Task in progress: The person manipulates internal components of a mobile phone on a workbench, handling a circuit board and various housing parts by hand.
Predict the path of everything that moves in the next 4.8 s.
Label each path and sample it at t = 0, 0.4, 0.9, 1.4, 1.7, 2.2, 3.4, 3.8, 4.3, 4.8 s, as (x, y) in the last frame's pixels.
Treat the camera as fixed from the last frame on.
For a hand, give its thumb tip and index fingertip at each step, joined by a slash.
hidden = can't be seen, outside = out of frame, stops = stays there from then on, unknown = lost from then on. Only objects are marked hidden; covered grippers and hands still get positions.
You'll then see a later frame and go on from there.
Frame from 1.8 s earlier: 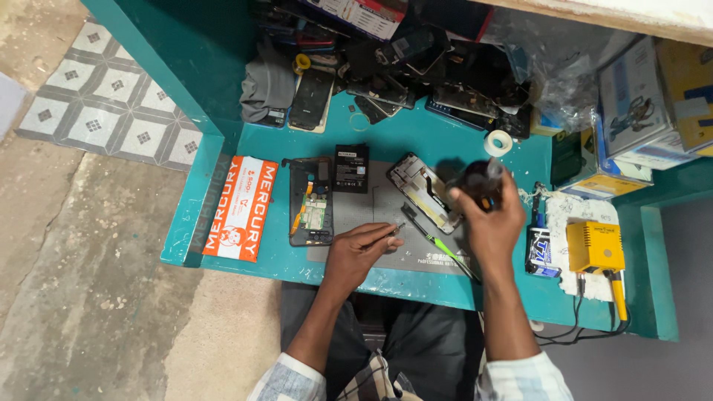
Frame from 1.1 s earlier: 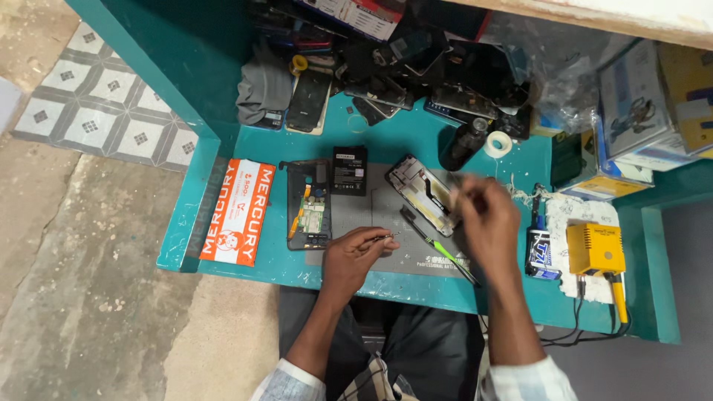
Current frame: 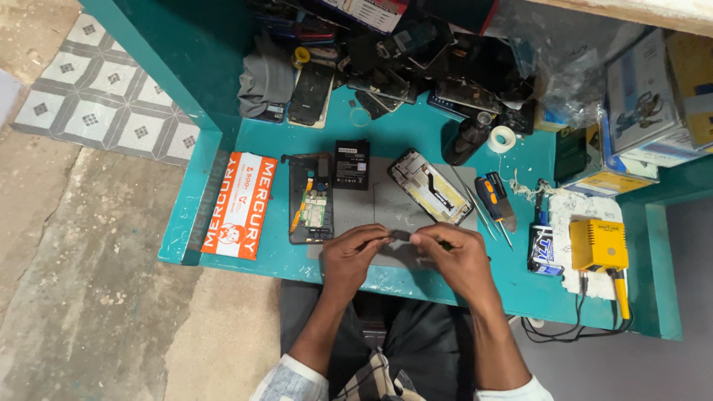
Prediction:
right hand: (416, 240)/(414, 238) (405, 242)/(404, 231) (409, 237)/(408, 226) (414, 233)/(414, 224) (416, 233)/(416, 224) (410, 239)/(409, 226) (424, 236)/(426, 225) (419, 236)/(419, 225) (422, 234)/(424, 224) (412, 237)/(415, 227)

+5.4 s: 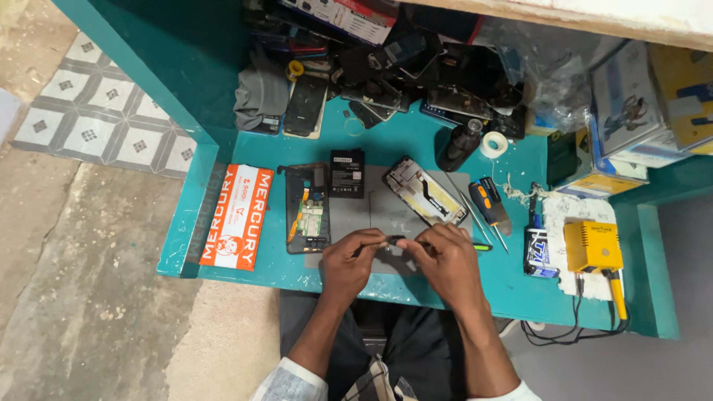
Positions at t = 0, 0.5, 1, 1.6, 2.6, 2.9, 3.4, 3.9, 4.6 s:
dark bottle: (460, 146) (460, 146) (460, 146) (460, 146) (460, 146) (460, 146) (460, 146) (460, 146) (428, 201)
green and black toothbrush: (439, 244) (446, 247) (451, 247) (433, 249) (432, 233) (431, 233) (428, 238) stops
small green circuit board: (387, 244) (386, 243) (385, 244) (391, 245) (397, 244) (395, 242) (389, 230) (385, 228) (386, 225)
left hand: (376, 242)/(379, 237) (376, 241)/(381, 236) (372, 242)/(381, 237) (382, 249)/(384, 245) (389, 253)/(397, 246) (388, 251)/(397, 242) (381, 240)/(385, 227) stops
right hand: (401, 246)/(417, 246) (409, 239)/(425, 245) (412, 238)/(430, 247) (404, 248)/(406, 248) (403, 236)/(405, 238) (401, 233)/(402, 233) (420, 241)/(421, 211) (429, 165)/(486, 136) (431, 217)/(429, 186)

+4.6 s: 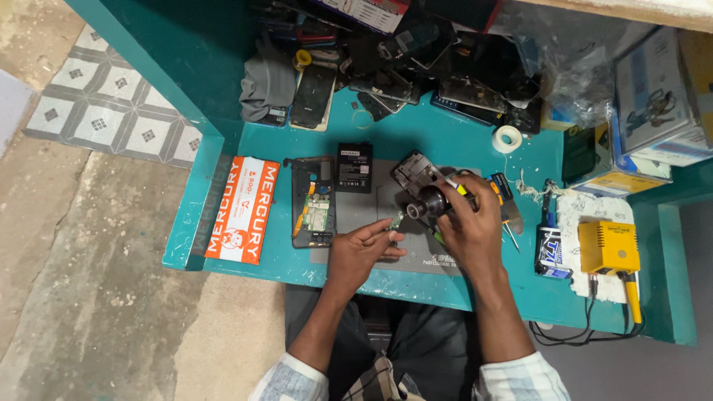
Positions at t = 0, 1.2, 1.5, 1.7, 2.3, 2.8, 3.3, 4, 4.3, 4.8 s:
dark bottle: (441, 199) (438, 201) (441, 201) (441, 201) (442, 201) (443, 202) (445, 202) (445, 208) (482, 178) (473, 134)
right hand: (444, 214)/(443, 183) (440, 211)/(424, 197) (447, 215)/(429, 195) (448, 217)/(430, 195) (443, 217)/(428, 196) (447, 218)/(432, 194) (448, 219)/(433, 195) (440, 218)/(447, 191) (457, 187)/(492, 162) (451, 151)/(485, 117)

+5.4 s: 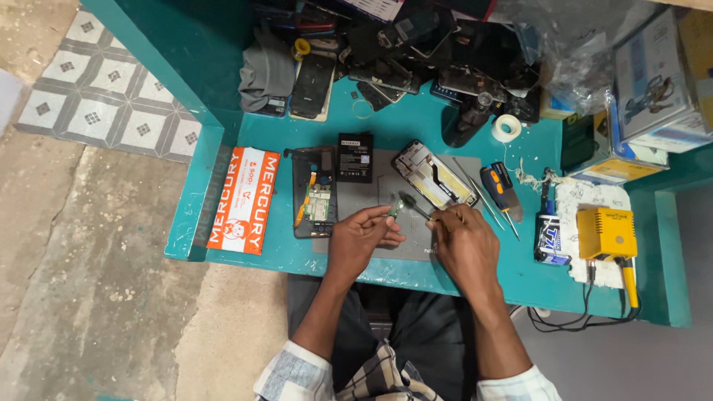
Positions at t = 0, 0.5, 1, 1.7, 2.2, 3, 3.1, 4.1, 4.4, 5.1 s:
green and black toothbrush: (436, 224) (445, 231) (454, 224) (447, 224) (450, 232) (444, 249) (450, 250) (454, 219) (458, 199) (452, 209)
small green circuit board: (396, 207) (395, 210) (393, 209) (388, 207) (392, 217) (403, 232) (402, 231) (403, 246) stops
left hand: (390, 220)/(392, 207) (388, 219)/(392, 209) (385, 218)/(389, 208) (381, 215)/(386, 207) (382, 221)/(390, 213) (396, 228)/(403, 225) (394, 229)/(400, 226) (396, 242)/(402, 242) stops
right hand: (431, 224)/(436, 215) (430, 231)/(428, 211) (442, 220)/(442, 207) (434, 221)/(430, 208) (427, 225)/(430, 207) (423, 243)/(422, 219) (426, 239)/(423, 221) (416, 259)/(433, 240) (425, 228)/(439, 219) (415, 242)/(436, 228)

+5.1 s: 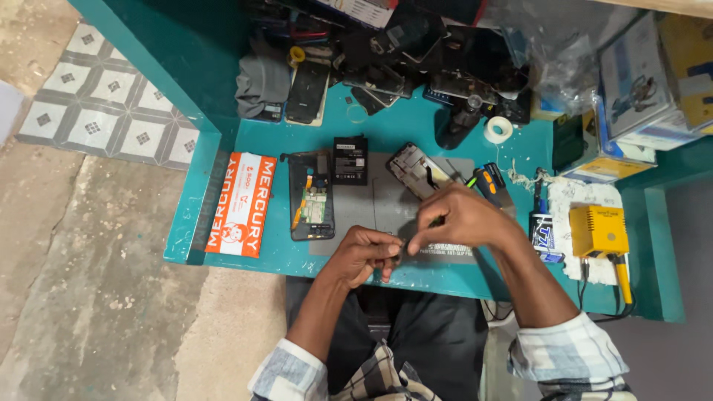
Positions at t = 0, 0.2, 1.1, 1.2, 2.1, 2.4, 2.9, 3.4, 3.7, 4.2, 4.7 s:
green and black toothbrush: (444, 209) (452, 199) (444, 228) (444, 231) (442, 232) (439, 234) (446, 236) (441, 232) (441, 239) (453, 225) (436, 245)
small green circuit board: (400, 250) (401, 246) (402, 236) (400, 237) (402, 248) (403, 248) (403, 247) (403, 247) (401, 246) (397, 237) (398, 235)
left hand: (394, 247)/(401, 247) (394, 245)/(401, 246) (398, 240)/(404, 243) (394, 238)/(401, 238) (397, 248)/(403, 250) (397, 246)/(404, 249) (396, 246)/(404, 244) (396, 247)/(403, 247) (397, 243)/(402, 250) (391, 236)/(399, 235) (391, 233)/(397, 229)
right hand: (410, 243)/(431, 230) (410, 232)/(431, 221) (406, 229)/(421, 235) (409, 224)/(418, 230) (411, 226)/(416, 228) (408, 229)/(416, 232) (414, 231)/(417, 234) (407, 227)/(415, 228) (410, 232)/(418, 235) (423, 215)/(430, 222) (408, 239)/(408, 232)

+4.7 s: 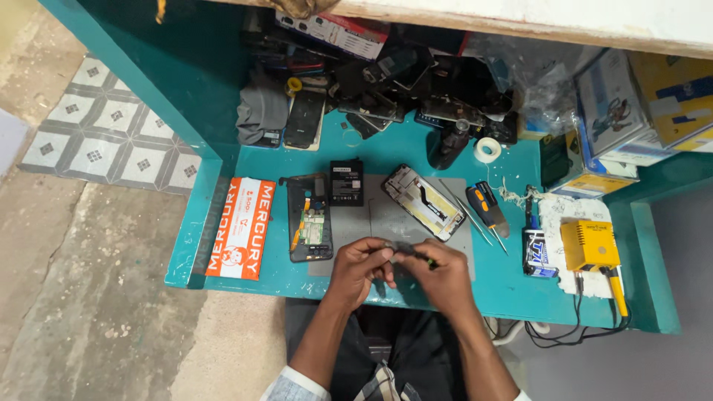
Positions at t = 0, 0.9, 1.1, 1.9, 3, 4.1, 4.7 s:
green and black toothbrush: (430, 262) (453, 259) (443, 257) (426, 256) (424, 254) (421, 252) (439, 243)
right hand: (403, 257)/(403, 250) (420, 253)/(416, 238) (411, 254)/(414, 241) (405, 241)/(409, 252) (401, 242)/(409, 255) (398, 247)/(407, 257) (409, 244)/(416, 242)

